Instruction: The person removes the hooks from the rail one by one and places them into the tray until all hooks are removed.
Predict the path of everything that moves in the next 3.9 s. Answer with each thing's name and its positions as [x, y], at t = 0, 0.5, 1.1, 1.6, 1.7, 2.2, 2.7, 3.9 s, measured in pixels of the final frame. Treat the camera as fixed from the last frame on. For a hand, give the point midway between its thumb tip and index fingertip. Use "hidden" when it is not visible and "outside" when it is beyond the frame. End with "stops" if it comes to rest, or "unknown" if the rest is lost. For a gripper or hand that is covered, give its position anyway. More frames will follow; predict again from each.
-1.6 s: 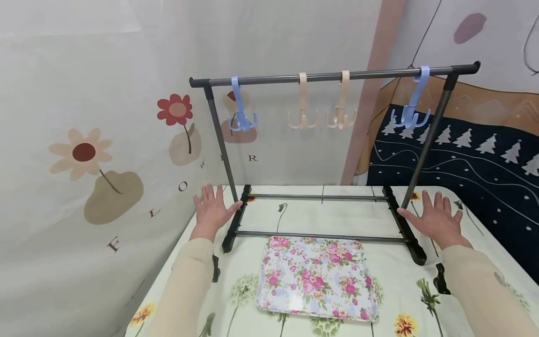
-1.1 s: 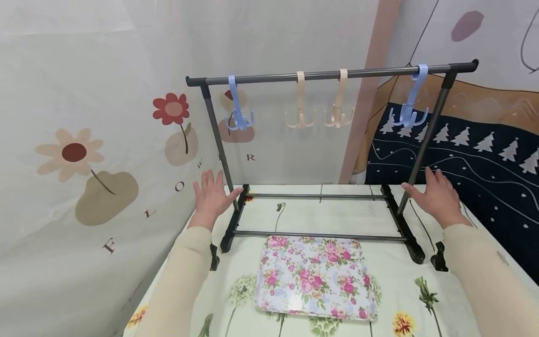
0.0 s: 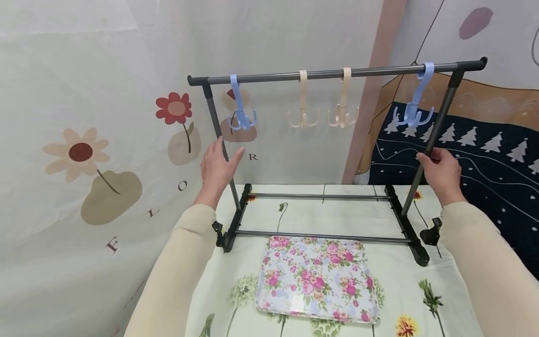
blue plastic hook: [240, 108] [240, 108] [240, 108] [240, 103] [241, 103] [241, 103] [240, 101] [236, 89]
left hand: [224, 142] [221, 119] [223, 101] [229, 96] [230, 96] [232, 98] [231, 96] [227, 84]

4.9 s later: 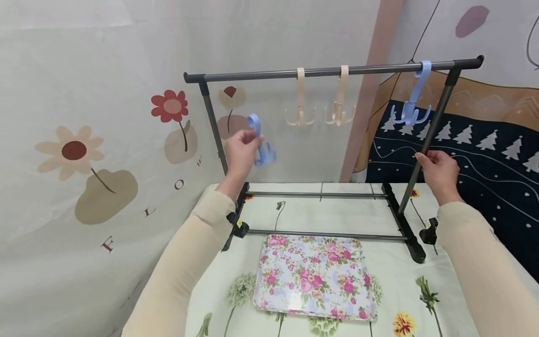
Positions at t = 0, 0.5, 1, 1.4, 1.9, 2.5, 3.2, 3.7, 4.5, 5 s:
blue plastic hook: [260, 143] [300, 190] [325, 218] [336, 236] [336, 246] stops
left hand: [253, 136] [295, 185] [321, 214] [331, 232] [331, 240] [325, 238] [289, 173] [268, 132] [289, 93] [293, 92]

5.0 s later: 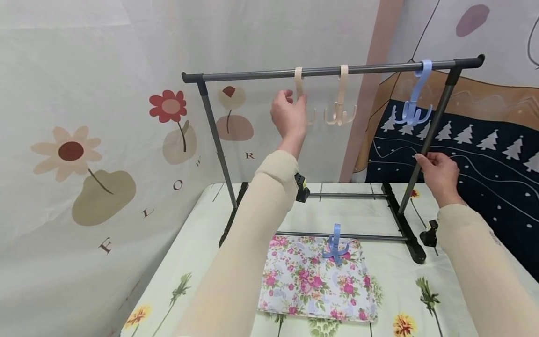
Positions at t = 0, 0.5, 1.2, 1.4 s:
beige plastic hook: [301, 99] [301, 99] [296, 89] [295, 85]

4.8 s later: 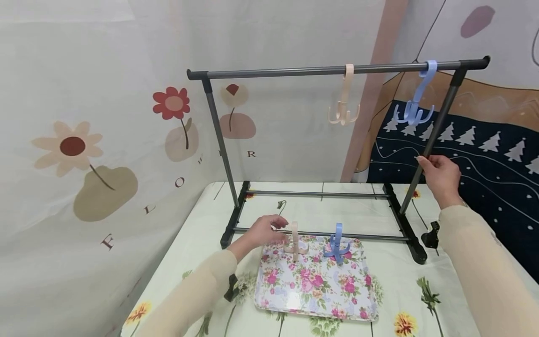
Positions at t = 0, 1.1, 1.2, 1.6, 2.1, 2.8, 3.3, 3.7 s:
beige plastic hook: [344, 100] [344, 100] [344, 100] [344, 100] [344, 100] [346, 95] [344, 94] [347, 85]
left hand: [281, 230] [214, 159] [212, 157] [216, 154] stops
right hand: [415, 158] [393, 162] [387, 158] [370, 138] [358, 109] [340, 90] [337, 89] [339, 79]

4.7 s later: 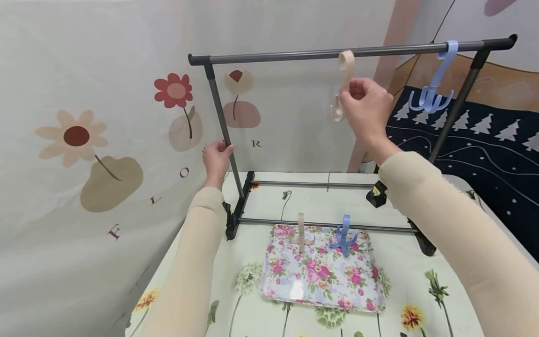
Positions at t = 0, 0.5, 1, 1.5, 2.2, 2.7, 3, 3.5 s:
beige plastic hook: hidden [328, 138] [317, 197] [309, 245] [302, 267] stops

